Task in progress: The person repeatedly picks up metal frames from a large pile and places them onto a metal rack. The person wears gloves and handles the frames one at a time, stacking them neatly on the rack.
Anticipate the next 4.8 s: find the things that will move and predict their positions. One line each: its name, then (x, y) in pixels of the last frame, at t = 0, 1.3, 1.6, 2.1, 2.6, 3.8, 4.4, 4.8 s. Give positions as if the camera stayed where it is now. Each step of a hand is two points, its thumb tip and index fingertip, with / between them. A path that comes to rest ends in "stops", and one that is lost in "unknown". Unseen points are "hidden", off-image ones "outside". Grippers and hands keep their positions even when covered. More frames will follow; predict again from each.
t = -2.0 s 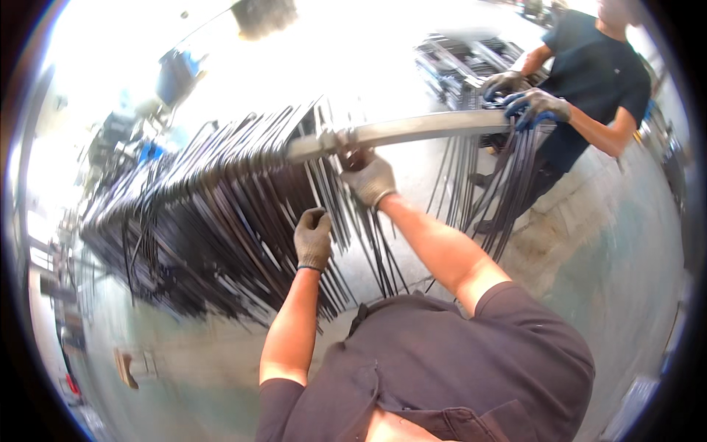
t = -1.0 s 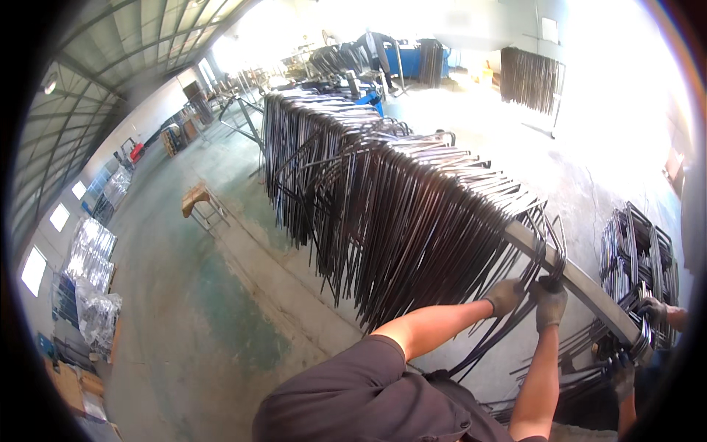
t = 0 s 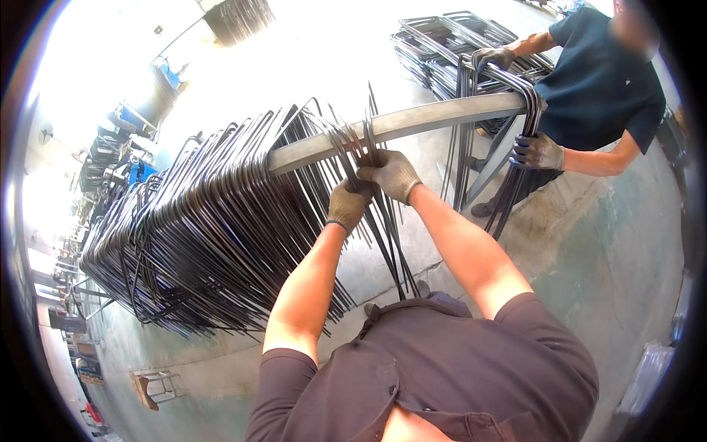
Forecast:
bunch of bent dark metal frames: (373, 180) (399, 166) (428, 155) (455, 154) (452, 150) (444, 138) stops
left hand: (372, 188)/(371, 185) (335, 194)/(335, 190) (318, 199)/(319, 196) (322, 197)/(323, 195) (325, 193)/(326, 193) (327, 279)/(327, 276) (324, 277)/(324, 273) (307, 244)/(305, 239)
right hand: (361, 172)/(362, 163) (382, 155)/(380, 149) (414, 145)/(411, 140) (441, 142)/(436, 138) (435, 147)/(432, 143) (280, 197)/(287, 188) (281, 195)/(282, 185) (273, 192)/(278, 183)

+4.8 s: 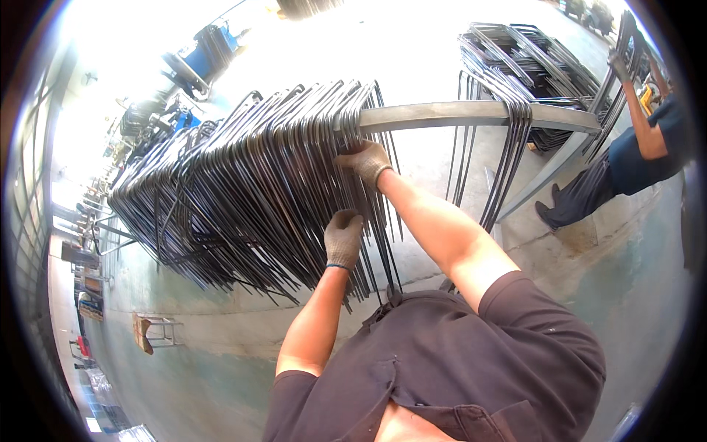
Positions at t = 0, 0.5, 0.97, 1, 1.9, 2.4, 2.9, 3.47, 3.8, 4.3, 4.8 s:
bunch of bent dark metal frames: (360, 177) (355, 167) (355, 166) (355, 166) (403, 157) (459, 153) (498, 141) (502, 139) hidden hidden hidden
bunch of bent dark metal frames: hidden hidden hidden hidden hidden hidden hidden hidden (337, 175) (365, 173) (377, 166)
left hand: (357, 218)/(356, 213) (363, 204)/(362, 198) (357, 191)/(355, 185) (356, 189)/(354, 183) (411, 166)/(407, 161) (464, 169)/(460, 165) (499, 173)/(496, 167) (427, 236)/(423, 234) (365, 266)/(365, 263) (340, 271)/(340, 268) (349, 191)/(345, 187)
right hand: (336, 160)/(341, 152) (332, 159)/(337, 151) (332, 156)/(335, 148) (331, 156)/(336, 149) (447, 154)/(458, 139) (504, 151)/(502, 146) (509, 158)/(506, 152) (429, 192)/(437, 172) (312, 168)/(326, 147) (359, 166)/(360, 156) (372, 160)/(374, 155)

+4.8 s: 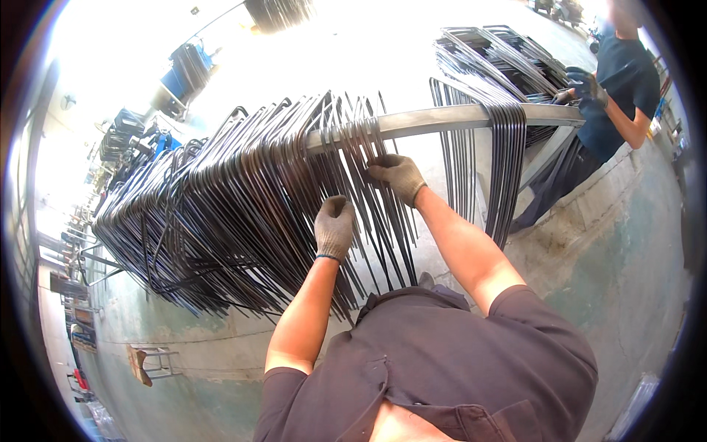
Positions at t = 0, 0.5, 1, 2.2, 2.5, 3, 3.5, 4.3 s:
bunch of bent dark metal frames: (376, 177) (375, 172) (370, 167) (334, 202) (364, 178) (301, 136) (294, 150) (293, 161)
left hand: (350, 204)/(344, 200) (352, 184)/(345, 178) (352, 176)/(343, 173) (303, 205)/(290, 202) (335, 183)/(320, 176) (278, 168)/(271, 168) (283, 166)/(277, 166) (313, 169)/(308, 165)
right hand: (371, 170)/(371, 166) (357, 177)/(359, 168) (363, 174)/(363, 168) (325, 206)/(326, 201) (364, 171)/(364, 166) (306, 169)/(309, 165) (310, 168)/(311, 164) (318, 165)/(319, 161)

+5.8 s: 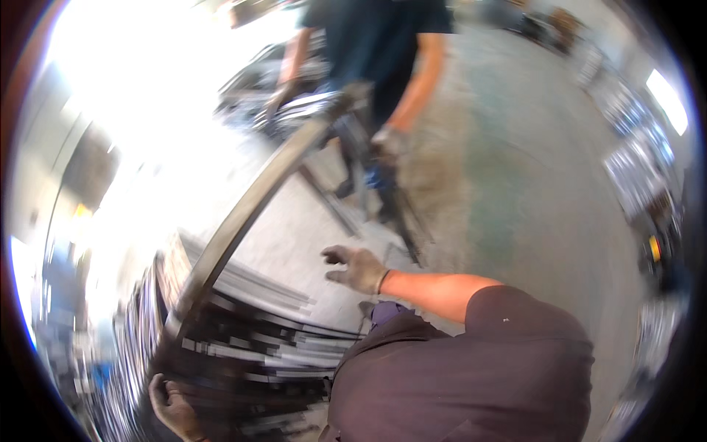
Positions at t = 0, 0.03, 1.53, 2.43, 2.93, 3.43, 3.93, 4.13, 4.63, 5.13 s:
left hand: (164, 383)/(161, 377) (161, 366)/(154, 357) (174, 260)/(178, 260) (168, 261)/(172, 260) (169, 273)/(172, 274) (179, 269)/(180, 265) (182, 260)/(185, 262) (182, 261)/(184, 262) (180, 263)/(183, 264) (168, 283)/(170, 284)
right hand: (328, 277)/(325, 253) (356, 259)/(356, 237) (452, 300)/(458, 300) (415, 296)/(423, 297) (389, 286)/(394, 280) (271, 191)/(260, 189) (249, 176)/(253, 171) (250, 176)/(254, 169) (248, 175)/(252, 173) (230, 200)/(239, 203)

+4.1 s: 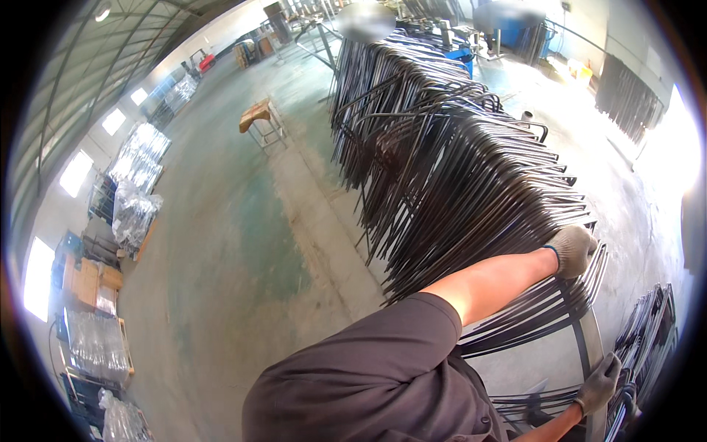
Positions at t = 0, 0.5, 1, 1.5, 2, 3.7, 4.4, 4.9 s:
left hand: (588, 258)/(584, 257) (588, 258)/(585, 258) (579, 236)/(576, 236) (576, 232)/(574, 232) (575, 226)/(574, 226) (575, 218)/(594, 221) (569, 210)/(589, 217) (591, 256)/(608, 251)
right hand: (612, 357)/(613, 357) (613, 359)/(612, 359) (610, 343)/(603, 349) (610, 341)/(604, 348) (605, 339)/(603, 341) outside (395, 420)/(394, 422) (398, 421)/(395, 420)

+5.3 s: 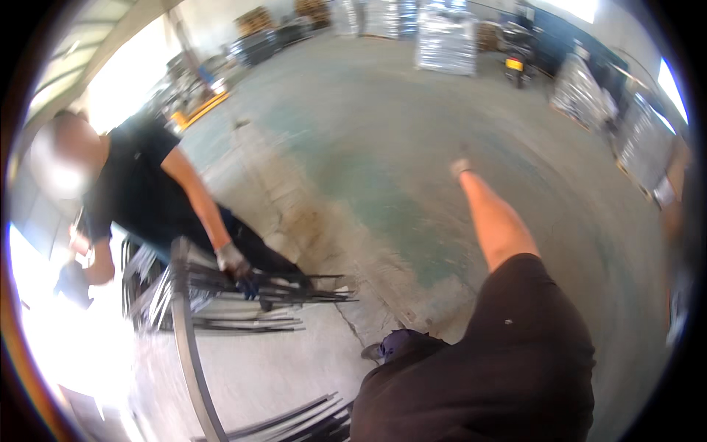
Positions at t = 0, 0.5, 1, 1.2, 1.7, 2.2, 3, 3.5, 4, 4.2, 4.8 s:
bunch of bent dark metal frames: (282, 423) (282, 423) (282, 423) (282, 423) (282, 423) (282, 436) (286, 438) (272, 412) (263, 386) stops
right hand: (443, 162)/(451, 164) (384, 298)/(390, 296) (334, 341)/(339, 333) (337, 340)/(342, 331) (334, 349)/(331, 344) outside/(265, 438) outside (269, 432)/(264, 429) (255, 403)/(252, 401) (256, 405)/(251, 399) (256, 401)/(245, 386)

